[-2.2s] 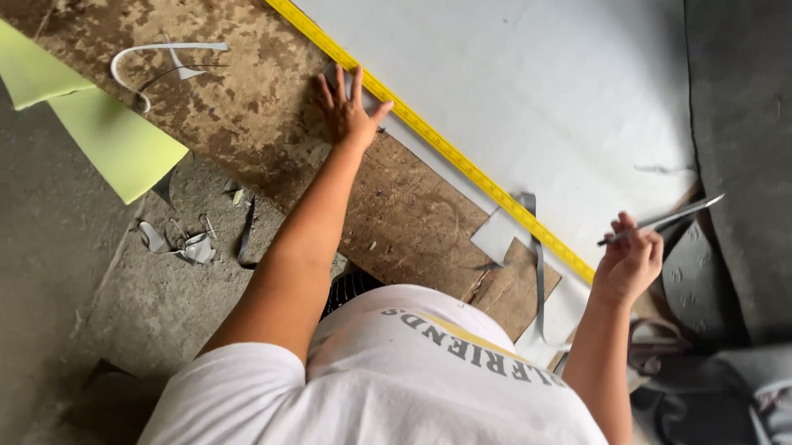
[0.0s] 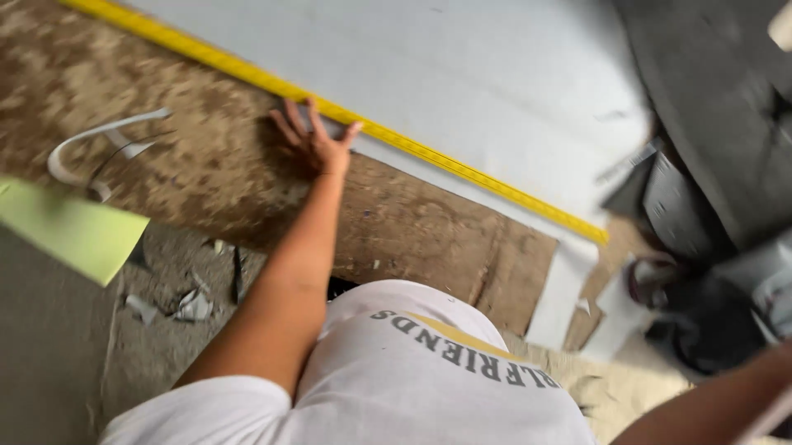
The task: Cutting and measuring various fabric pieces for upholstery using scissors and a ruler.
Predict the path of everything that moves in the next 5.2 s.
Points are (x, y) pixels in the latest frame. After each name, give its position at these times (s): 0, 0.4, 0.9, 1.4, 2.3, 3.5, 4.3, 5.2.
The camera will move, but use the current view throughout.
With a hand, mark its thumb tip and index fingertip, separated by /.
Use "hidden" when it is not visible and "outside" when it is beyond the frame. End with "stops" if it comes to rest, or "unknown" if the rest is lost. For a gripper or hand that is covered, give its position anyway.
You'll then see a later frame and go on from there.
yellow ruler: (340, 116) (338, 121) (325, 114) (376, 140) (375, 165) outside stops
black pen: hidden (395, 81) (327, 89) (633, 252) (501, 257) (617, 256) hidden hidden
maroon-handled scissors: (650, 282) (650, 282) (650, 282) (650, 282) (650, 282) hidden (626, 289) (621, 307)
large light gray fabric sheet: (458, 74) (458, 74) (458, 74) (458, 74) (458, 74) (458, 74) (517, 183) (499, 158)
left hand: (359, 121)/(310, 98) (361, 131)/(307, 101) (365, 130)/(308, 99) (351, 126)/(305, 101) (374, 355)/(373, 349) (579, 279)/(589, 247) (551, 268)/(555, 268) (557, 265)/(561, 247)
right hand: outside (399, 80)/(399, 77) (319, 86)/(322, 94) (632, 250)/(625, 247) (472, 276)/(493, 271) (610, 278)/(636, 250) (601, 331)/(609, 329) (603, 319)/(600, 314)

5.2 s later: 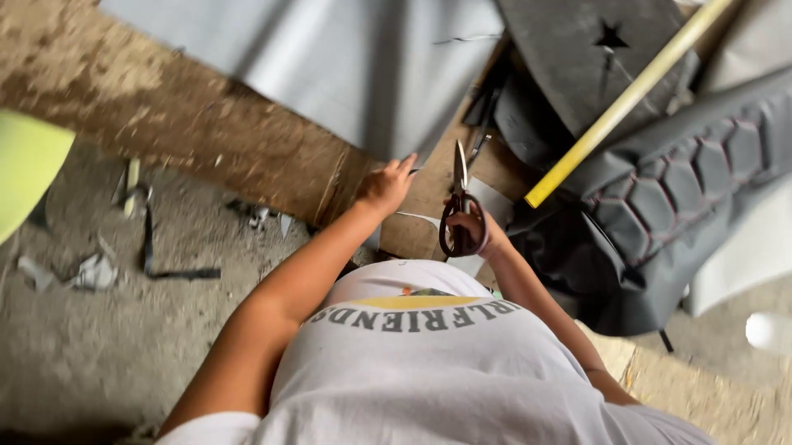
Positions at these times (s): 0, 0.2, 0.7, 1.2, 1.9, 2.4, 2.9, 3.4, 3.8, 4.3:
maroon-handled scissors: (462, 204) (470, 192) (477, 180) (490, 175) (503, 188) (471, 175) (461, 174) (415, 150) (366, 128) (299, 88)
large light gray fabric sheet: (346, 56) (379, 49) outside (320, 1) (402, 71) (404, 72) (410, 61) (407, 51) (406, 14) (406, 14)
long gray fabric strip with black backing: hidden hidden hidden hidden hidden hidden hidden (382, 150) (337, 152) (247, 139)
left hand: (415, 176)/(417, 157) (419, 169)/(416, 159) (402, 164)/(414, 150) (431, 147)/(420, 131) (421, 187)/(420, 169) (416, 183)/(416, 171) (414, 183)/(417, 165) (411, 190)/(411, 178) (372, 200)/(368, 201) (289, 229)/(297, 226)
right hand: (444, 216)/(446, 215) (453, 194)/(457, 195) (469, 172)/(467, 185) (460, 168)/(457, 183) (488, 187)/(492, 199) (453, 180)/(464, 184) (442, 175)/(461, 187) (399, 155)/(416, 162) (352, 134)/(372, 140) (296, 98)/(314, 103)

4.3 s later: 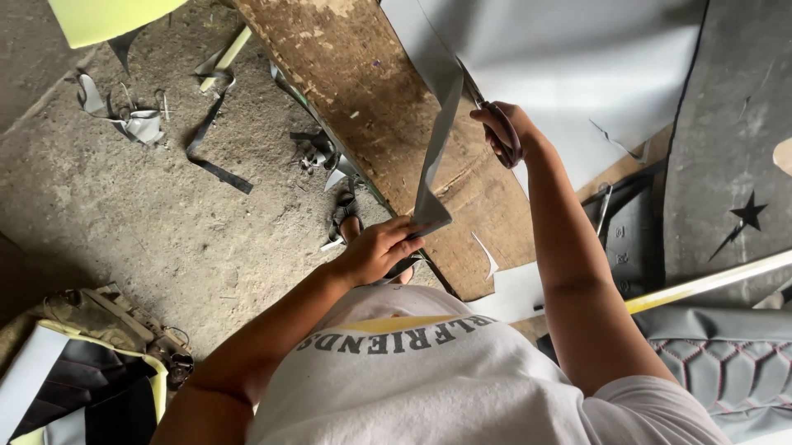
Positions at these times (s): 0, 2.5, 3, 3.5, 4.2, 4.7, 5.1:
silver pen: (603, 213) (603, 213) (608, 208) (613, 204) (666, 217) hidden hidden
maroon-handled scissors: (489, 114) outside (425, 107) stops
large light gray fabric sheet: (582, 68) (582, 68) (582, 68) (582, 68) (582, 68) (532, 5) outside
black template with star cutout: (736, 136) (736, 136) (736, 136) (736, 136) (682, 150) hidden hidden
right hand: (472, 114)/(480, 126) outside (549, 182)/(573, 181) (593, 212)/(596, 210) (623, 195)/(665, 203) (686, 192)/(694, 191) unknown

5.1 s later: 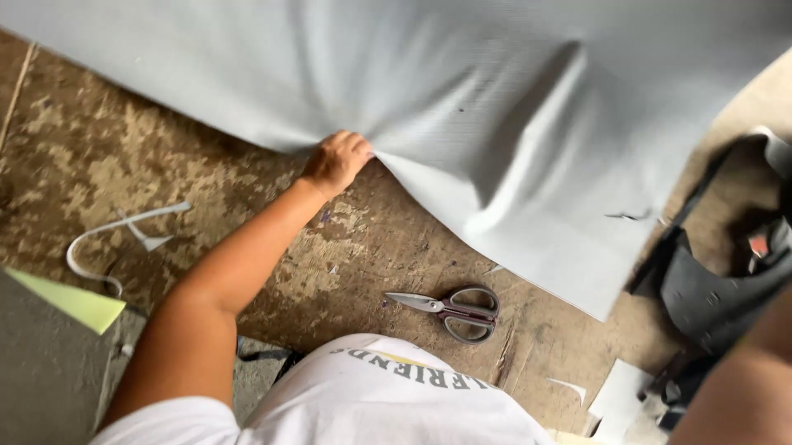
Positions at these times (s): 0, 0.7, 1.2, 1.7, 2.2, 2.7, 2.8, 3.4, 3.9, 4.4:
silver pen: hidden (711, 201) (625, 246) (444, 340) (312, 259) (336, 311) (332, 319) (392, 350) (430, 367) (476, 386)
large light gray fabric sheet: (433, 87) (424, 77) (429, 175) (426, 239) (376, 13) (242, 69) (242, 73) (182, 169) (214, 186) (229, 217)
black template with star cutout: hidden (775, 115) outside (453, 152) (272, 133) (255, 107) stops
left hand: (373, 159)/(369, 153) (362, 212)/(346, 228) (358, 277)/(342, 281) (310, 276)/(309, 276) outside outside outside unknown

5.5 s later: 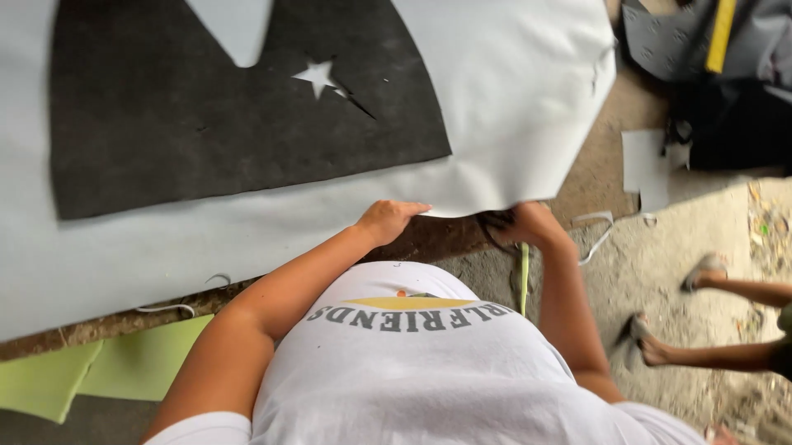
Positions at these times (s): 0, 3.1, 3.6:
silver pen: hidden (305, 214) (286, 218)
large light gray fabric sheet: (285, 222) (295, 170) (295, 170)
black template with star cutout: (235, 111) (91, 244) (71, 249)
left hand: (413, 213)/(429, 207) outside outside
right hand: (490, 236)/(503, 210) (281, 220)/(300, 205) (265, 224)/(281, 209)

